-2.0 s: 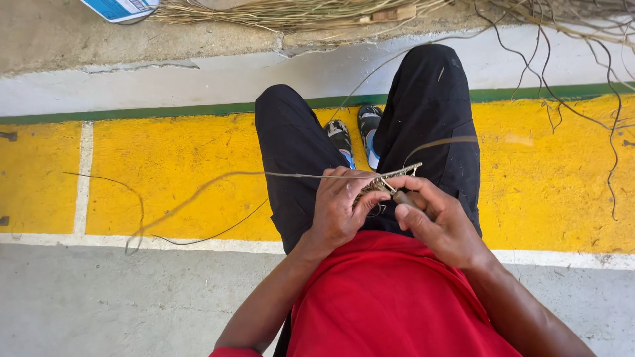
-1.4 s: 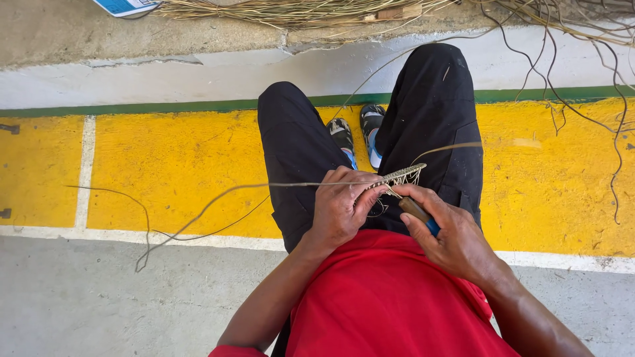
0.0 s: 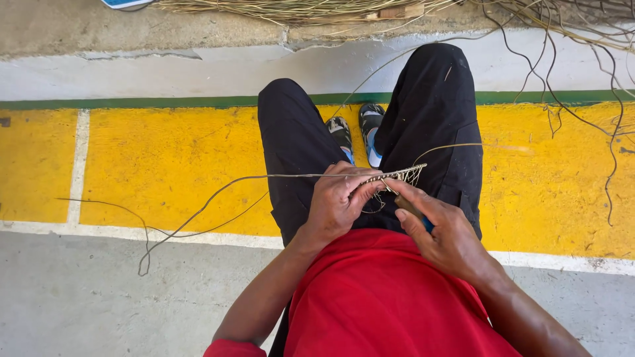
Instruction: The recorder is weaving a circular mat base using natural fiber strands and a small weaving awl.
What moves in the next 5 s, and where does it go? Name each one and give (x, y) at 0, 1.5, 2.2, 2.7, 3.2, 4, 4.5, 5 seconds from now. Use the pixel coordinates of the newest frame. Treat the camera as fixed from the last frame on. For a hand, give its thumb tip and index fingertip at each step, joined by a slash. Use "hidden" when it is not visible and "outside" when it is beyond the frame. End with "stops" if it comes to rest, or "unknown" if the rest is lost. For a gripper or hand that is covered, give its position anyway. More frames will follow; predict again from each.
pale fiber weaving strand: (456, 145) (457, 138) (459, 144) (458, 143) (455, 137) (454, 133) (453, 134) (454, 127)

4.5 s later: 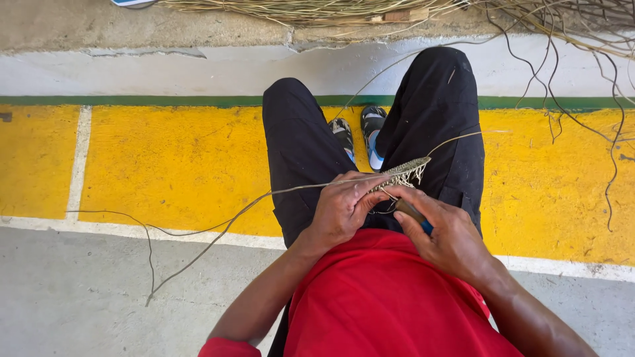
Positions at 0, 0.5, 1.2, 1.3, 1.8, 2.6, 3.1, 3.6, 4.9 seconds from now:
blue-handled awl: (410, 210) (409, 210) (408, 211) (409, 210) (413, 196) (410, 203) (407, 202) (403, 200) (403, 206)
pale fiber weaving strand: (460, 137) (461, 130) (457, 130) (458, 129) (459, 146) (459, 137) (461, 140) (457, 135) (456, 124)
left hand: (386, 198)/(387, 174) (384, 197)/(388, 169) (382, 197)/(389, 170) (382, 195)/(389, 169) (389, 183)/(387, 166) (383, 184)/(382, 166) (383, 189)/(385, 169) stops
right hand: (398, 219)/(396, 187) (397, 218)/(392, 185) (398, 220)/(393, 186) (398, 218)/(395, 186) (405, 203)/(403, 174) (402, 211)/(395, 177) (395, 210)/(390, 182) (394, 207)/(387, 182) (392, 213)/(386, 180)

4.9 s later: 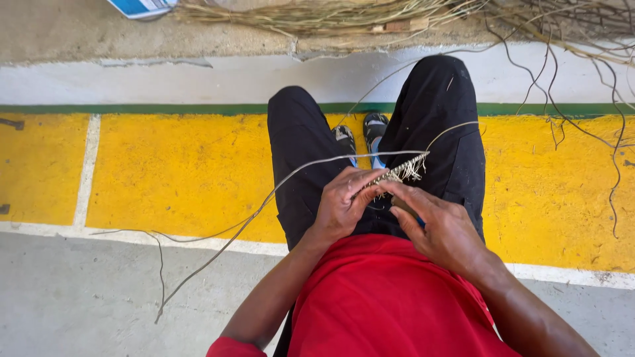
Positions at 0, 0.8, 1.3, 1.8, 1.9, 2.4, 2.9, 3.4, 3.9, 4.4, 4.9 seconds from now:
round woven fiber mat: (390, 175) (389, 171) (386, 174) (388, 174) (389, 175) (371, 159) (373, 170) (372, 187) (380, 200) (375, 202) (382, 198)
blue-handled awl: (405, 207) (402, 198) (403, 200) (406, 203) (406, 205) (416, 223) (428, 243) stops
pale fiber weaving strand: (455, 126) (451, 117) (451, 124) (454, 123) (454, 127) (441, 92) (450, 112) (475, 185) (457, 226) (441, 197) (441, 177)
left hand: (380, 190)/(382, 167) (378, 189)/(381, 164) (378, 191)/(382, 165) (379, 189)/(381, 168) (381, 192)/(385, 170) (353, 160)/(353, 147) (336, 160)/(343, 156) (323, 179)/(320, 173) (369, 214)/(365, 201) (370, 203)/(361, 197) (377, 195)/(360, 190)
right hand: (394, 214)/(387, 182) (390, 206)/(381, 183) (391, 208)/(385, 175) (395, 213)/(388, 181) (395, 214)/(386, 183) (400, 228)/(391, 187) (458, 255)/(444, 237) (409, 194)/(410, 184) (403, 215)/(406, 202) (403, 209)/(387, 198) (400, 201)/(411, 179)

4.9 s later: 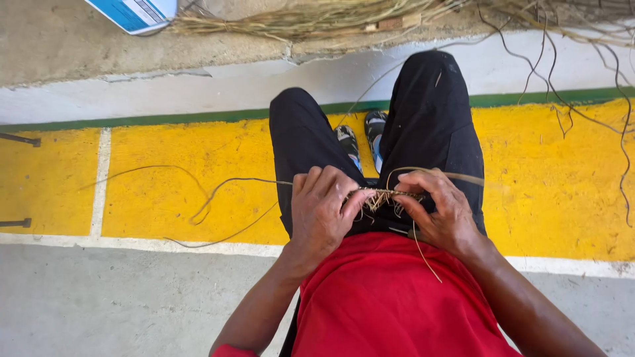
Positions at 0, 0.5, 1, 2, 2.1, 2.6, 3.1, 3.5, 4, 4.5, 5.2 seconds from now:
pale fiber weaving strand: (437, 173) (407, 142) (420, 157) (392, 191) (390, 190) (378, 156) (383, 158) (401, 194) (402, 175) (401, 175) (383, 175)
left hand: (373, 194)/(356, 188) (378, 190)/(379, 181) (371, 175)/(392, 159) (371, 189)/(392, 178) (370, 190)/(393, 179) (370, 178)/(374, 171) (379, 184)/(381, 177) (372, 176)/(383, 169) (371, 176)/(385, 165) (368, 178)/(385, 166) (370, 188)/(388, 179)
right hand: (398, 198)/(407, 176) (398, 174)/(404, 182) (414, 200)/(428, 177) (410, 154)/(405, 149) (394, 172)/(387, 171) (388, 157)/(380, 146) (380, 142)/(382, 142) (425, 222)/(420, 213) (397, 194)/(402, 186) (394, 191)/(401, 184) (392, 169)/(386, 162)

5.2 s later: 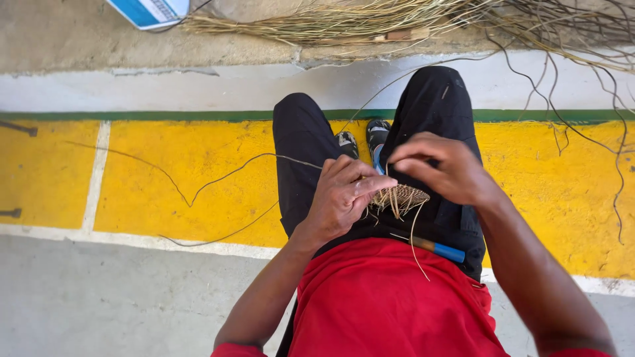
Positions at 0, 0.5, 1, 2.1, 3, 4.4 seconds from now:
pale fiber weaving strand: (389, 178) (384, 162) (361, 126) (404, 173) (396, 178) (400, 184)
left hand: (376, 191)/(396, 182) (373, 185)/(388, 178) (381, 184)/(382, 181) (372, 180)/(387, 166) (371, 184)/(388, 174) (368, 176)/(385, 164)
right hand: (398, 173)/(393, 166) (392, 156)/(385, 142) (369, 128)/(389, 139) (399, 192)/(406, 183) (399, 187)/(396, 177) (411, 230)/(400, 213)

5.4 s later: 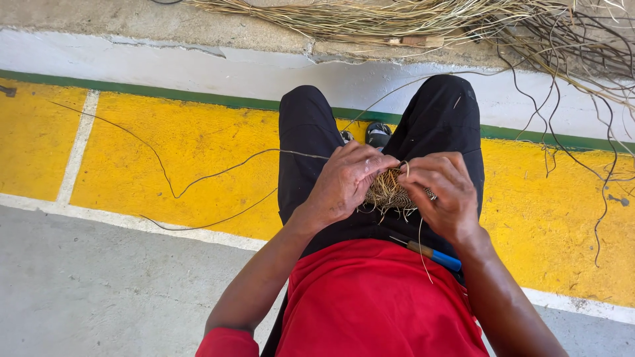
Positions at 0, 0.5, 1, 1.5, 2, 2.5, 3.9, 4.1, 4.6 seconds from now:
round woven fiber mat: (389, 188) (399, 191) (406, 187) (401, 188) (399, 193) (398, 194) (394, 201) (404, 204) (412, 205)
pale fiber weaving strand: (407, 168) (394, 166) (403, 157) (408, 150) (419, 182) (424, 172) (408, 191) (406, 187) (414, 180)
left hand: (376, 175)/(396, 161) (381, 178)/(399, 170) (395, 166)/(398, 159) (394, 163)/(397, 158) (389, 179)/(409, 171) (393, 178)/(410, 169) (391, 191)/(408, 177) (391, 206)/(408, 189) (403, 207)/(406, 198)
right hand: (403, 181)/(409, 174) (398, 166)/(394, 158) (409, 151)/(401, 150) (425, 140)/(417, 144) (418, 210)/(417, 200) (416, 189)/(425, 183) (405, 196)/(412, 192) (421, 195)/(415, 185) (427, 151)/(425, 148)

